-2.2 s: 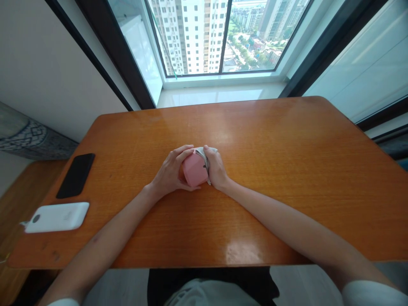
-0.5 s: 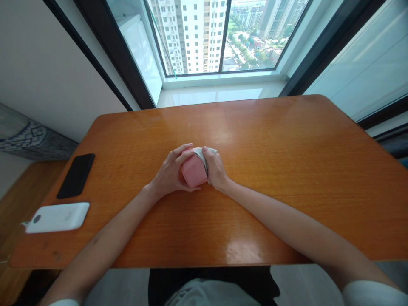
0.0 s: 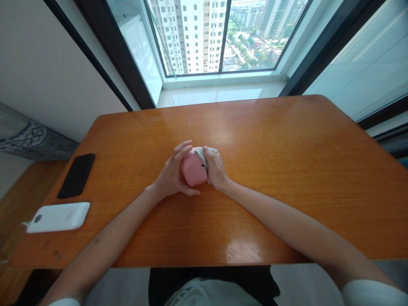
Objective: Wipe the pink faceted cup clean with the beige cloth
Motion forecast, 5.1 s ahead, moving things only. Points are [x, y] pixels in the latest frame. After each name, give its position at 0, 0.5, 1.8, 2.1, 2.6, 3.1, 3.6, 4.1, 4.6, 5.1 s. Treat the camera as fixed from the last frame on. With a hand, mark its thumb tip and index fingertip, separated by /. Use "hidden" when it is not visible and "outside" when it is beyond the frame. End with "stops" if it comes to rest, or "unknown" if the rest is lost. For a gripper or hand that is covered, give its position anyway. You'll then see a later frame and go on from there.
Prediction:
left hand: [200, 194]/[192, 147] [199, 189]/[192, 147] [201, 194]/[192, 149] [198, 183]/[193, 149] [200, 186]/[192, 149] [201, 187]/[193, 149] [201, 186]/[194, 150] [201, 192]/[194, 151] stops

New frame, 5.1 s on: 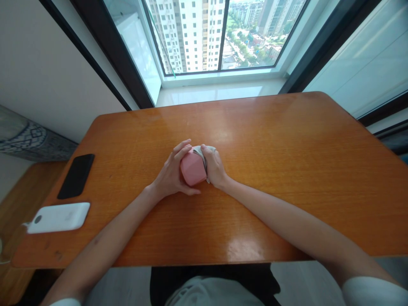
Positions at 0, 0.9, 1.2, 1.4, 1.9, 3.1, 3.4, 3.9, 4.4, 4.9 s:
left hand: [200, 194]/[190, 147] [195, 184]/[189, 145] [199, 193]/[192, 153] [197, 186]/[192, 153] [196, 181]/[192, 148] [194, 189]/[188, 146] [199, 189]/[193, 153] [194, 186]/[190, 148] [199, 188]/[191, 149] [198, 195]/[188, 147]
right hand: [200, 143]/[201, 161] [197, 146]/[199, 164] [199, 143]/[200, 161] [200, 141]/[200, 160] [198, 147]/[202, 164] [197, 148]/[199, 166] [198, 146]/[196, 162] [193, 155]/[200, 171] [196, 151]/[198, 166] [196, 150]/[200, 166]

